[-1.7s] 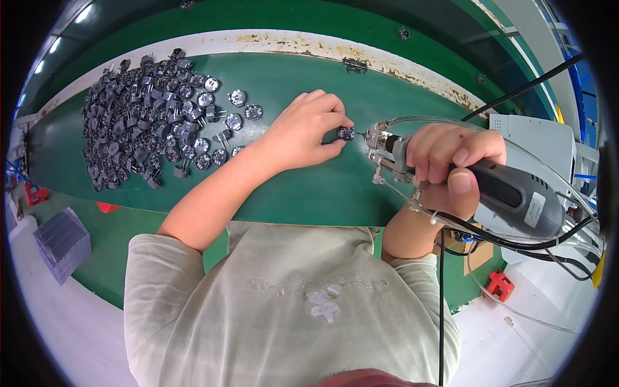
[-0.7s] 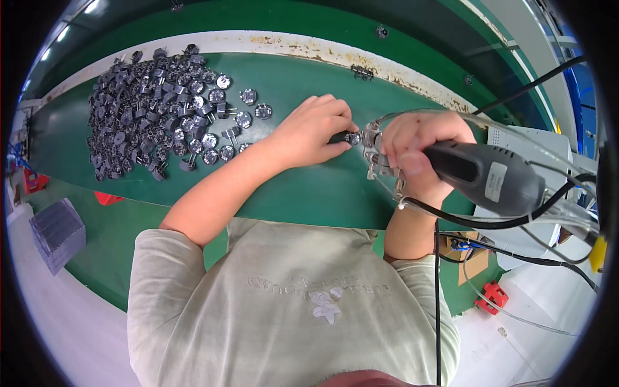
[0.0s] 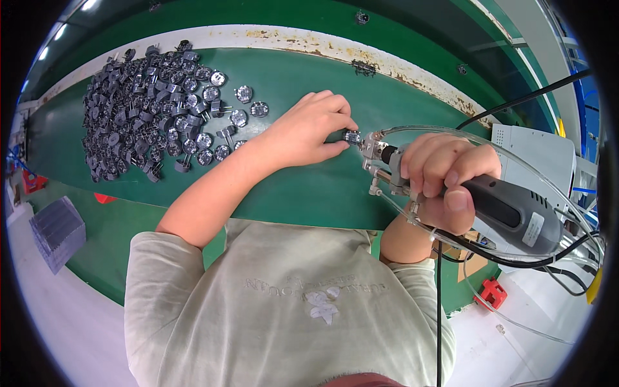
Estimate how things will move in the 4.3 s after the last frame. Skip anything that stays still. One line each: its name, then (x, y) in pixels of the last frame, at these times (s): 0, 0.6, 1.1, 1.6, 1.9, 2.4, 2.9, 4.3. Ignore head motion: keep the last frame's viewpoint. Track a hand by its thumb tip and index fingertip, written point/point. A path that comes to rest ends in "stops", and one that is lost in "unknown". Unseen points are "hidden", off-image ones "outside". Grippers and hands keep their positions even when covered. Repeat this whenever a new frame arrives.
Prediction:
grey electric screwdriver: (486, 200) (475, 200) (477, 199) (476, 197) (472, 198) (463, 194) (516, 205) (489, 204)
small round black plug insert: (352, 136) (349, 138) (350, 136) (349, 138) (347, 136) (345, 142) outside (222, 3)
small round black plug insert: (362, 17) (362, 17) (362, 17) (362, 17) (362, 17) (362, 17) (362, 17) (361, 147)
left hand: (341, 144)/(351, 129) (342, 144)/(352, 129) (342, 145)/(353, 130) (343, 145)/(358, 133) (343, 145)/(356, 132) (342, 146)/(353, 132) (284, 6)/outside (347, 154)/(353, 137)
right hand: (445, 198)/(456, 177) (431, 196)/(444, 176) (442, 200)/(449, 178) (433, 198)/(449, 175) (421, 198)/(442, 176) (380, 178)/(406, 166) (456, 177)/(491, 163) (437, 192)/(465, 179)

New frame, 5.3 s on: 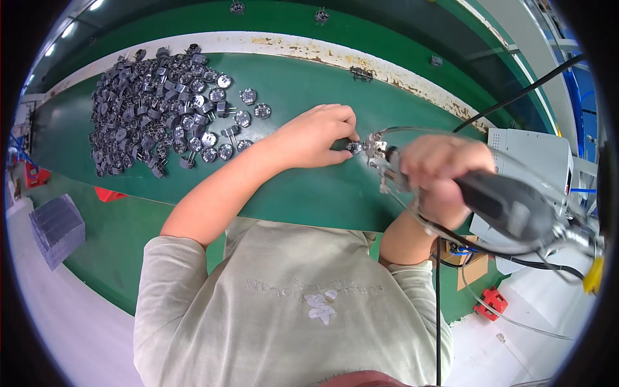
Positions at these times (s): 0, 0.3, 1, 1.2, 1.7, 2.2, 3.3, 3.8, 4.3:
grey electric screwdriver: (479, 195) (484, 203) (475, 195) (473, 195) (468, 201) (503, 195) (495, 200) (490, 192) (489, 198)
small round black plug insert: (354, 147) (353, 147) (354, 148) (354, 148) (352, 148) (278, 13) stops
small round black plug insert: (435, 61) (435, 61) (435, 61) (435, 61) (435, 61) (435, 61) (352, 122) (361, 139) (366, 149)
left hand: (344, 156)/(352, 140) (343, 156)/(353, 140) (344, 155)/(354, 141) (344, 155)/(354, 141) (342, 154)/(350, 143) (288, 19)/outside (299, 117)/(305, 107) (319, 136)/(327, 119) (345, 173)/(366, 160)
right hand: (423, 189)/(449, 176) (442, 206)/(462, 184) (421, 194)/(446, 177) (417, 191)/(441, 179) (417, 219)/(438, 187) (457, 186)/(477, 167) (447, 200)/(471, 172) (468, 199)/(473, 166) (468, 201)/(474, 173)

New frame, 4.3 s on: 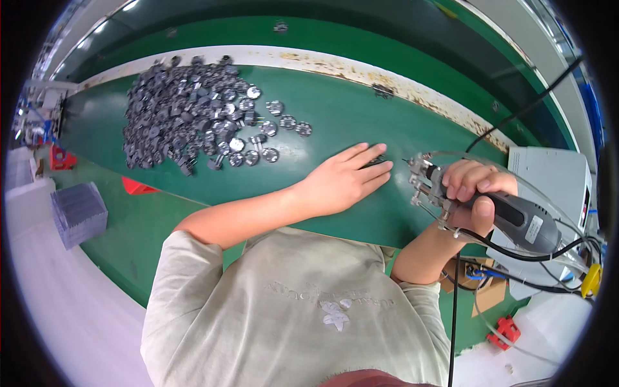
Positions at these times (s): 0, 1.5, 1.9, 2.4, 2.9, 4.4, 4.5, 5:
grey electric screwdriver: (498, 210) (485, 211) (480, 175) (495, 213) (483, 205) (508, 219) (499, 220) (502, 225)
small round black plug insert: (377, 160) (375, 158) (373, 160) (370, 159) (369, 158) (339, 29) stops
small round black plug insert: (496, 106) (496, 106) (496, 106) (496, 106) (496, 106) (496, 106) (418, 48) (376, 154)
left hand: (364, 186)/(384, 174) (364, 170)/(369, 154) (363, 172)/(367, 157) (363, 170)/(372, 156) (364, 170)/(372, 157) (370, 41)/(392, 26) (393, 53)/(410, 50) (367, 166)/(372, 146)
right hand: (476, 213)/(484, 185) (444, 213)/(463, 187) (417, 156)/(434, 161) (464, 225)/(474, 195) (442, 205)/(455, 185) (470, 216)/(483, 190) (458, 216)/(476, 190) (460, 226)/(476, 200)

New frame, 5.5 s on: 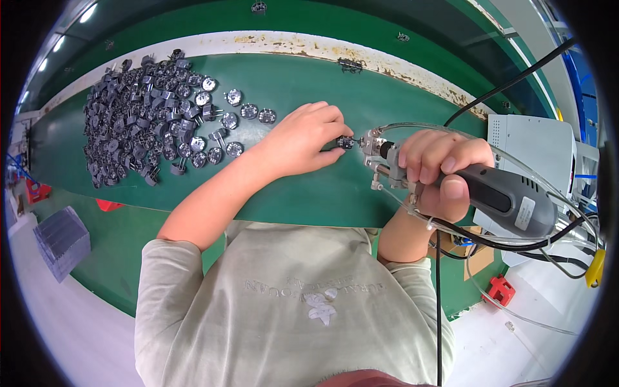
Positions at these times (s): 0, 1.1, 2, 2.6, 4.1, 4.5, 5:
grey electric screwdriver: (484, 189) (499, 221) (456, 205) (497, 199) (497, 220) (491, 214) (500, 227)
small round black plug insert: (345, 142) (337, 149) (330, 148) (277, 2) outside stops
small round black plug insert: hidden hidden (490, 88) (490, 88) (466, 71) (443, 89) (373, 142)
left hand: (336, 151)/(347, 136) (338, 151)/(347, 132) (337, 152)/(345, 137) (286, 10)/outside (449, 66)/(452, 65) (450, 79)/(456, 82) (357, 135)/(362, 127)
right hand: (447, 197)/(451, 163) (458, 237)/(470, 191) (379, 186)/(401, 175) (464, 207)/(472, 167) (456, 225)/(470, 187) (443, 210)/(472, 185) (467, 245)/(479, 198)

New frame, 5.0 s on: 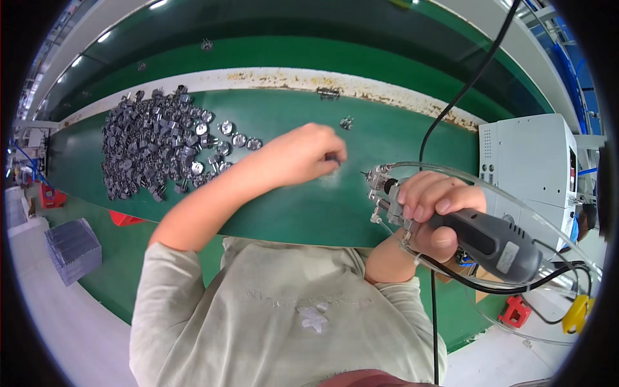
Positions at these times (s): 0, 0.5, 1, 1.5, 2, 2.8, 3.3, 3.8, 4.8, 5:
grey electric screwdriver: (469, 230) (448, 220) (437, 219) (430, 207) (408, 209) (421, 209) (415, 205) (412, 205) (419, 221) (416, 222)
small round black plug insert: (332, 158) (314, 172) (314, 167) (313, 168) (311, 171) (309, 169) stops
left hand: (339, 157)/(344, 150) (314, 181)/(339, 167) (321, 182)/(342, 149) (323, 181)/(326, 164) stops
right hand: (429, 251)/(444, 203) (406, 258)/(416, 199) (411, 248)/(408, 199) (400, 228)/(403, 189) (340, 191)/(361, 183) (379, 222)/(395, 190) (378, 217)/(387, 191) (377, 218)/(385, 191) (399, 250)/(411, 205) (395, 253)/(407, 208)

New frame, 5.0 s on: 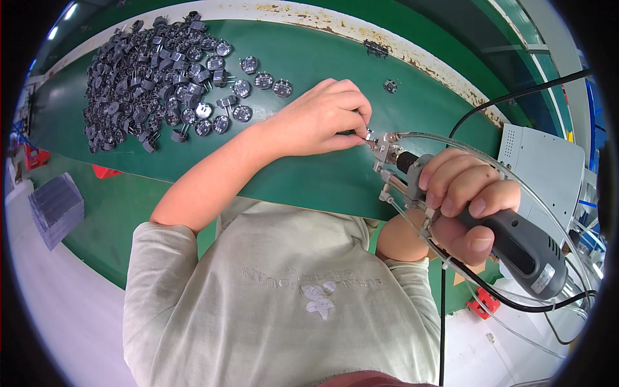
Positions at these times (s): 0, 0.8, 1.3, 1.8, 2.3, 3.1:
grey electric screwdriver: (491, 226) (493, 211) (486, 213) (477, 211) (515, 227) (503, 218)
small round black plug insert: (369, 134) (363, 131) (360, 131) (365, 133) outside outside
left hand: (356, 143)/(354, 136) (350, 142)/(363, 128) (350, 141)/(361, 128) (348, 142)/(360, 130) (336, 10)/outside (348, 145)/(359, 127)
right hand: (468, 255)/(482, 207) (460, 226)/(473, 188) (452, 228)/(464, 190) (396, 187)/(426, 177) (500, 245)/(501, 193) (465, 217)/(481, 194)

